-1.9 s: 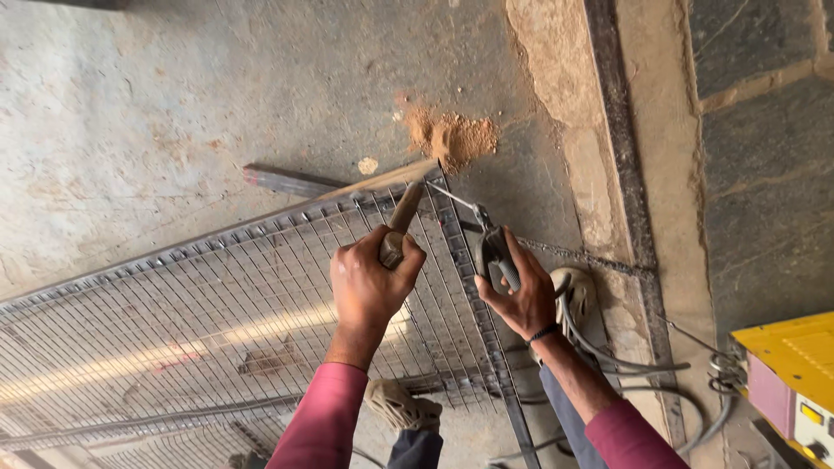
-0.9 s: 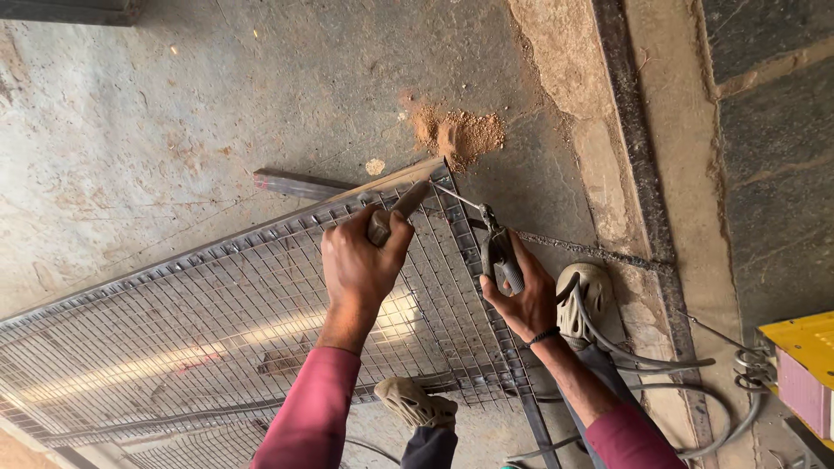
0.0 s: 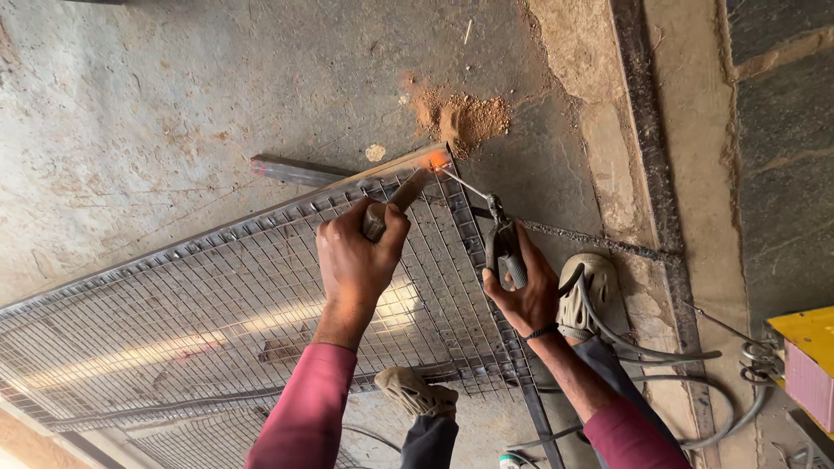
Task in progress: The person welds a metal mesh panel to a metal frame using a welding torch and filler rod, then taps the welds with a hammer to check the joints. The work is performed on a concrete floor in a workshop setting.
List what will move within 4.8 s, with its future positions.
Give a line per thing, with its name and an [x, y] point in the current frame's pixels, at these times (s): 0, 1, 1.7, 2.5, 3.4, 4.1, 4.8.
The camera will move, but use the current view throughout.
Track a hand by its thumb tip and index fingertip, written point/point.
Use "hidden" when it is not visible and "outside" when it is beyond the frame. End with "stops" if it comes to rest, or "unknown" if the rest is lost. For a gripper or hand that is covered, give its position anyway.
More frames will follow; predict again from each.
wooden-handled hammer: [394, 206] [386, 203] [390, 204] [394, 198] [397, 193] [400, 187] [405, 186]
welding electrode holder with rod: [506, 249] [502, 246] [498, 246] [505, 239] [503, 235] stops
left hand: [392, 209]/[387, 223] [386, 200]/[380, 224] [389, 199]/[381, 223] [393, 197]/[381, 220] [403, 197]/[393, 209] [400, 184]/[390, 206] [408, 190]/[395, 203]
right hand: [485, 271]/[521, 223] [480, 264]/[508, 219] [480, 266]/[508, 222] [487, 259]/[513, 215] [485, 253]/[508, 210] [482, 250]/[509, 207] [488, 250]/[514, 205]

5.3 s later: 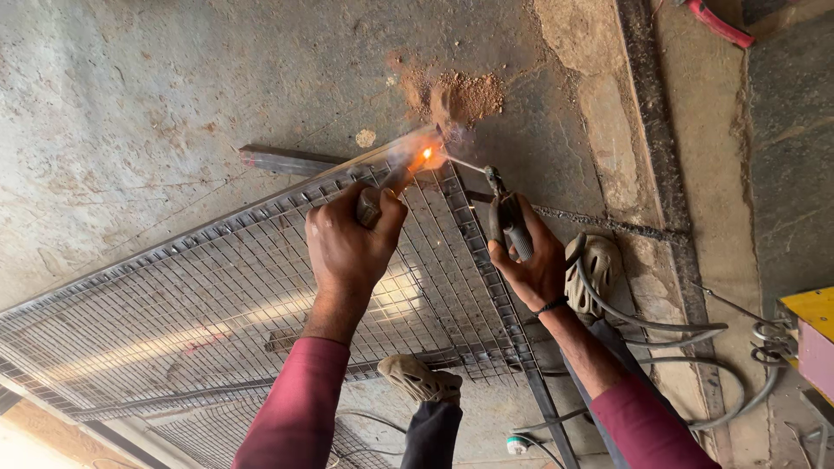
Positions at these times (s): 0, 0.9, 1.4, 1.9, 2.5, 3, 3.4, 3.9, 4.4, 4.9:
welding electrode holder with rod: [509, 221] [510, 217] [506, 218] [507, 215] [508, 211] [509, 213] [509, 212] [520, 209] [563, 264] [578, 364]
left hand: [387, 192]/[383, 212] [383, 188]/[373, 208] [384, 185]/[371, 207] [378, 185]/[372, 208] [381, 186]/[376, 202] [382, 186]/[372, 192] [386, 186]/[377, 195] [380, 190]/[376, 209] [388, 195]/[380, 204] [397, 192]/[386, 206]
right hand: [490, 244]/[516, 195] [490, 241]/[520, 192] [487, 241]/[510, 190] [489, 238]/[518, 185] [491, 234]/[516, 181] [489, 237]/[520, 185] [492, 236]/[519, 183] [498, 235]/[534, 182] [525, 294]/[581, 239] [543, 387]/[592, 348]

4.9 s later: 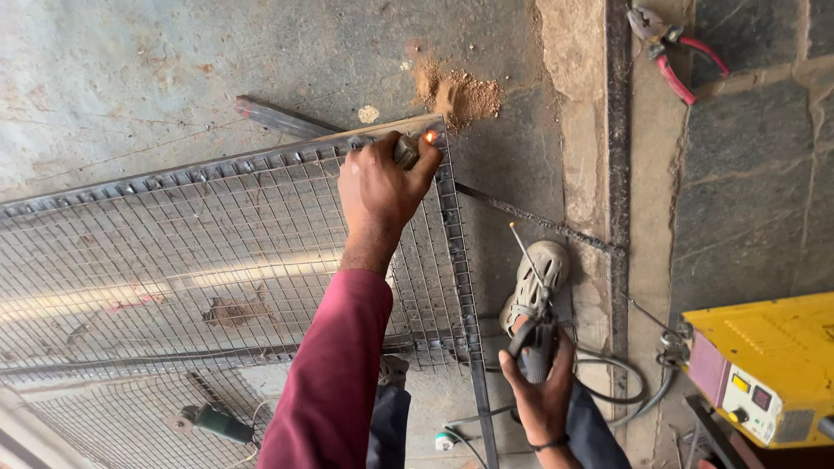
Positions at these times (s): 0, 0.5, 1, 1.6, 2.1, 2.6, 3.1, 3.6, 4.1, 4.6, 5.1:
wooden-handled hammer: [408, 149] [414, 153] [408, 134] [456, 361] [467, 365] [480, 406] [534, 446] [470, 428] [455, 425] [397, 405] [345, 340]
welding electrode holder with rod: [537, 339] [542, 321] [545, 317] [555, 315] [566, 331] [552, 306] [550, 299] [544, 304] [645, 277] [504, 398] [499, 417]
left hand: [427, 140]/[405, 157] [431, 140]/[413, 153] [430, 120]/[413, 153] [486, 424]/[482, 397] [493, 424]/[489, 397] [511, 452]/[506, 438] outside/[551, 450] [506, 463]/[488, 439] [485, 459]/[471, 441] [421, 438]/[403, 419] [353, 353]/[343, 346]
right hand: [506, 357]/[548, 326] [508, 336]/[548, 313] [513, 334]/[552, 309] [525, 331]/[561, 310] [533, 340]/[570, 314] [522, 330]/[565, 300] [521, 323]/[566, 292] [532, 320]/[557, 281] [628, 299]/[653, 261] [498, 409]/[510, 373] [483, 433]/[506, 397]

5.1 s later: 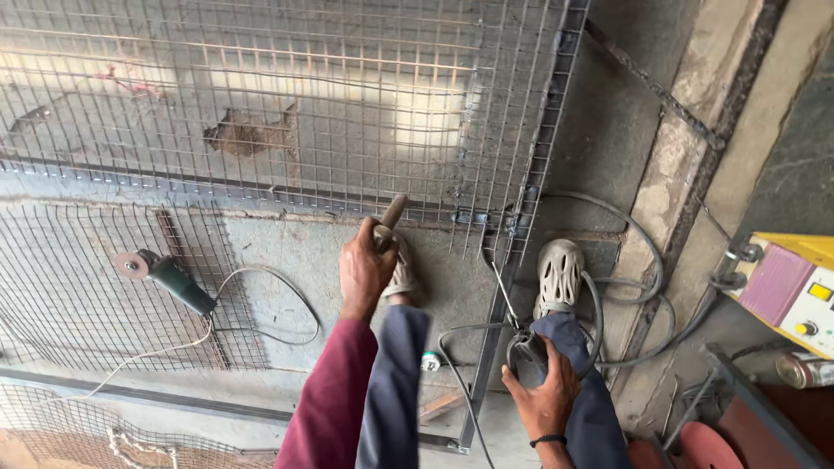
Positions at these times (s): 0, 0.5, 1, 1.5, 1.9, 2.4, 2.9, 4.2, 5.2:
wooden-handled hammer: [388, 224] [386, 210] [388, 204] [388, 210] [397, 205] [388, 204] [381, 201] [385, 209] [401, 205]
welding electrode holder with rod: [526, 357] [526, 358] [519, 356] [531, 348] [529, 341] [533, 336] [535, 335] [543, 321] [577, 306]
left hand: [393, 242]/[383, 231] [394, 223]/[379, 212] [398, 213]/[383, 201] [398, 209]/[377, 195] [403, 211]/[387, 210] [387, 206]/[374, 208] [382, 202]/[369, 207] [398, 220]/[381, 204] [408, 217]/[385, 194]
right hand: [503, 370]/[540, 338] [500, 368]/[540, 338] [495, 367]/[534, 336] [502, 359]/[545, 328] [500, 354]/[543, 323] [504, 351]/[547, 322] [505, 349]/[549, 321] [518, 339]/[549, 312] [478, 289]/[505, 269]

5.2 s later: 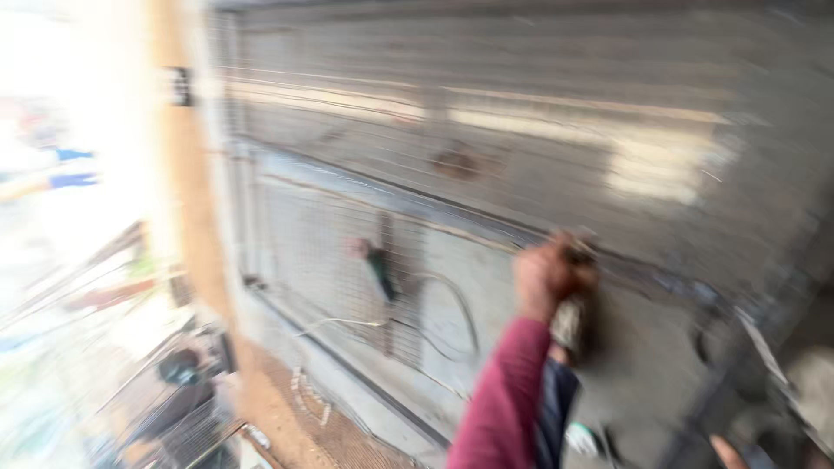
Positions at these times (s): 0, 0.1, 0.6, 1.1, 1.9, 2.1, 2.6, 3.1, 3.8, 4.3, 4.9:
wooden-handled hammer: [577, 251] [585, 255] [562, 249] [560, 239] [546, 240] [546, 242] [549, 241] [556, 254] [565, 253] [562, 258] [572, 271]
welding electrode holder with rod: [798, 430] [781, 407] [769, 400] [756, 393] [696, 430] [705, 425] [727, 409] outside [696, 444] [645, 446] [599, 426]
left hand: [582, 264]/[563, 239] [588, 261]/[571, 256] [571, 249]/[554, 250] [564, 250]/[547, 226] [546, 251]/[534, 244] [549, 252]/[535, 246] [550, 251]/[534, 239] [552, 267]/[542, 247] [546, 268]/[548, 256] [544, 269]/[547, 255] [559, 271]/[559, 267]
right hand: [649, 362]/[691, 353] [632, 345]/[672, 337] [616, 337]/[658, 329] [599, 357]/[644, 341] [654, 428]/[720, 421] [659, 422]/[722, 420] [685, 404]/[765, 404] [770, 433]/outside [659, 431]/[722, 454] [613, 432]/[669, 450] [576, 413]/[623, 427]

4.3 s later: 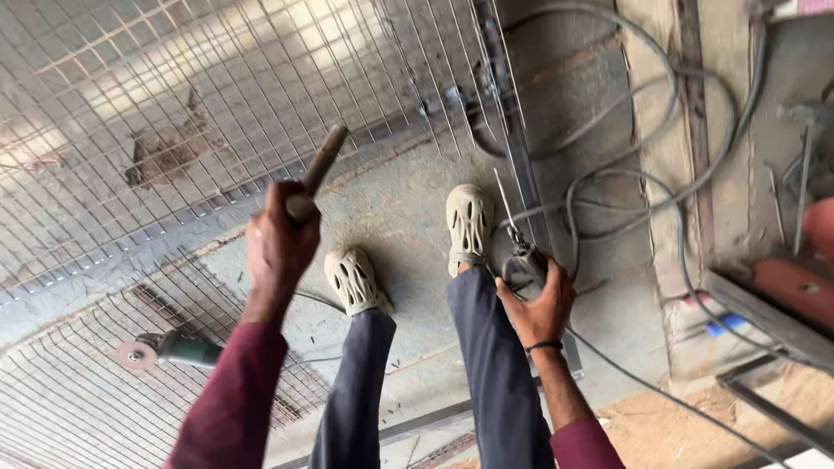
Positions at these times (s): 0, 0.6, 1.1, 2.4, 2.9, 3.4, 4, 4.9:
wooden-handled hammer: [314, 176] [340, 180] [320, 201] [341, 184] [385, 235] [452, 158] [450, 155] [454, 210]
welding electrode holder with rod: [524, 270] [488, 286] [493, 275] [663, 146] [633, 175] [585, 221] stops
left hand: [309, 201]/[297, 184] [329, 190]/[324, 186] [310, 195]/[299, 193] [340, 187]/[318, 173] [364, 203]/[380, 218] [195, 69]/[209, 67] [297, 148]/[254, 58] [306, 156]/[263, 74]
right hand: [496, 282]/[539, 256] [465, 293]/[502, 270] [469, 290]/[503, 258] [632, 161]/[674, 131] [489, 235]/[521, 193] [463, 196]/[475, 184] [465, 205]/[480, 201] [454, 255]/[461, 235]

